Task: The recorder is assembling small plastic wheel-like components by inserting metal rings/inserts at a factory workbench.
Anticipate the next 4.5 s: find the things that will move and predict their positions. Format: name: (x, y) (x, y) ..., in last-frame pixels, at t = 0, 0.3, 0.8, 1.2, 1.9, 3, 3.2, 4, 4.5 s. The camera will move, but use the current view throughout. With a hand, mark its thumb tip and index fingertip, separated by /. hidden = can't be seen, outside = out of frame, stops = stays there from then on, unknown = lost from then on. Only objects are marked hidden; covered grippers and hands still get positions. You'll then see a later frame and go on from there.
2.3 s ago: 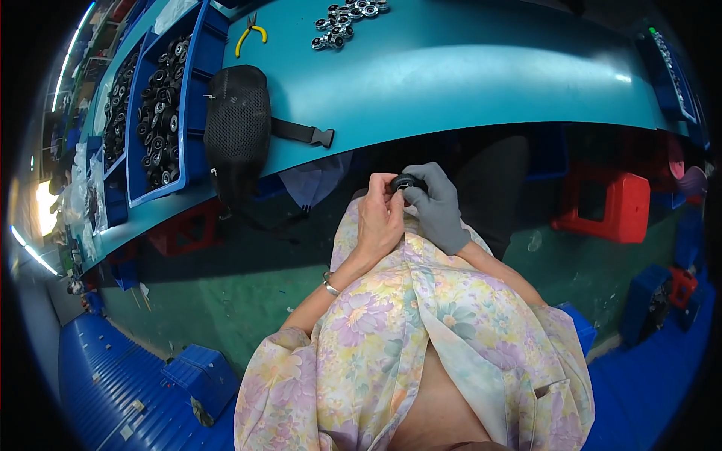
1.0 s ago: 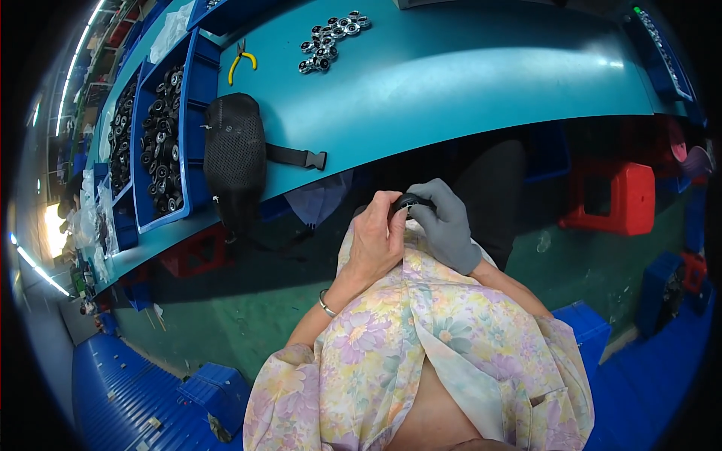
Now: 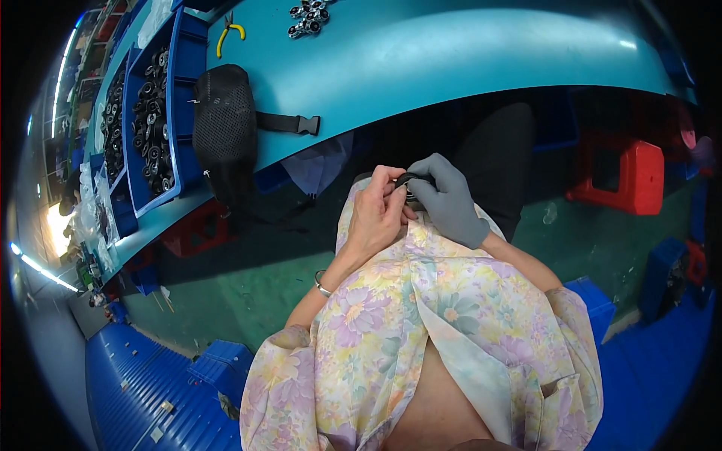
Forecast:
right hand: (413, 183)/(414, 179) (412, 192)/(411, 184) (415, 215)/(406, 181) (420, 192)/(416, 167) (420, 188)/(418, 165) (424, 202)/(418, 165) (422, 204)/(417, 167) (425, 193)/(423, 166) (418, 211)/(414, 174)

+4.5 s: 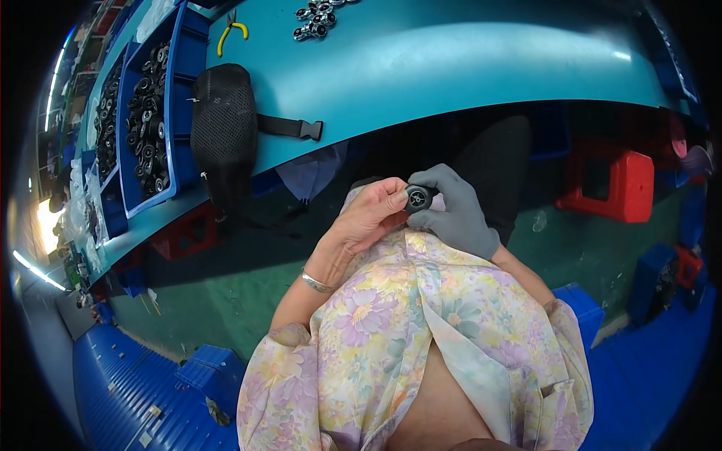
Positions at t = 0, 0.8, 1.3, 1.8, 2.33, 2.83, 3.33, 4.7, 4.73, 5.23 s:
black toy wheel with chrome hub: (417, 198) (389, 189) (385, 164) (388, 173) (391, 175) (390, 175) (396, 172) (400, 179) stops
left hand: (407, 194)/(414, 197) (361, 180)/(398, 169) (366, 167)/(379, 157) (379, 178)/(378, 170) (381, 175)/(383, 171) (388, 182)/(390, 164) (392, 184)/(389, 161) (382, 176)/(394, 177) stops
right hand: (418, 221)/(415, 185) (389, 210)/(384, 167) (398, 176)/(390, 156) (397, 177)/(392, 160) (397, 174)/(391, 166) (397, 177)/(396, 170) (404, 168)/(403, 170) (397, 202)/(400, 163) (397, 203)/(400, 163) (407, 196)/(407, 166)

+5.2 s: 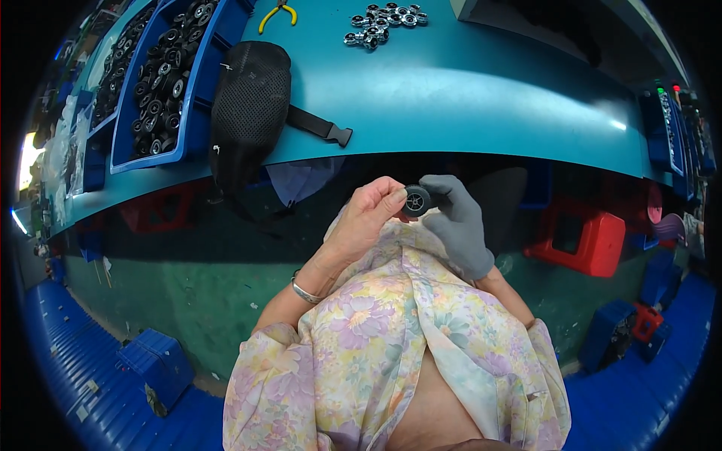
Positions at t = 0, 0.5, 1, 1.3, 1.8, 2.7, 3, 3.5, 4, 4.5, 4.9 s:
black toy wheel with chrome hub: (415, 202) (417, 209) (416, 210) (412, 210) (413, 218) (417, 208) (410, 207) (410, 207) (412, 208) (412, 208) (415, 194)
left hand: (406, 193)/(410, 203) (408, 198)/(407, 206) (407, 197)/(405, 211) (405, 203)/(401, 210) (409, 205)/(400, 219) (409, 197)/(401, 214) (404, 196)/(399, 212) (403, 205)/(399, 212) (406, 205)/(394, 217) (405, 198)/(402, 212) (402, 193)/(419, 182)
right hand: (419, 219)/(425, 191) (426, 205)/(421, 207) (424, 204)/(421, 213) (423, 202)/(422, 211) (422, 202)/(423, 216) (419, 197)/(418, 209) (419, 193)/(417, 206) (418, 194)/(415, 205) (415, 197)/(413, 207) (420, 194)/(417, 206) (415, 211)/(421, 196)

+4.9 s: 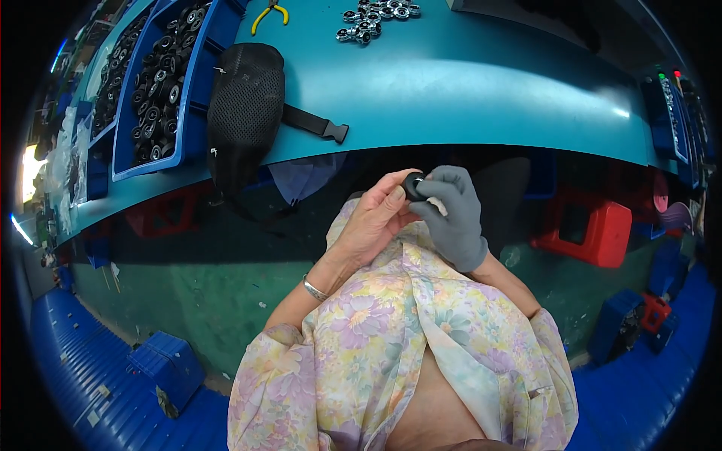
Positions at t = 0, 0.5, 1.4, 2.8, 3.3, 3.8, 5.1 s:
black toy wheel with chrome hub: (415, 187) (414, 197) (147, 94) hidden hidden hidden hidden
left hand: (401, 187)/(419, 175) (398, 191)/(420, 175) (166, 108)/(148, 84) (430, 219)/(438, 120) (435, 121)/(446, 98) (428, 131)/(434, 116) (410, 107)/(427, 127)
right hand: (415, 205)/(421, 190) (411, 219)/(419, 178) (455, 198)/(455, 162) (539, 38)/(542, 32) (519, 2)/outside (536, 4)/(527, 3) (503, 12)/(508, 6)

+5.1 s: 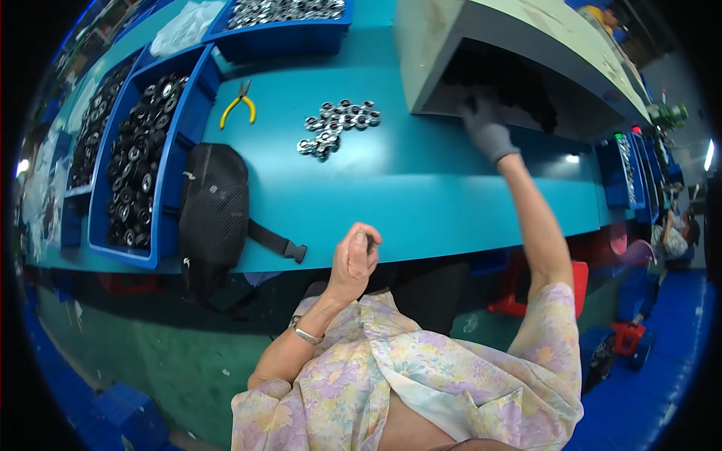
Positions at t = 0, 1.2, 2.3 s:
black rubber tire without hub: hidden (357, 251) (383, 277)
left hand: (363, 230)/(378, 245) (321, 226)/(368, 225) (361, 282)/(370, 270)
right hand: (461, 107)/(468, 98) (359, 264)/(346, 234) (379, 299)/(378, 256)

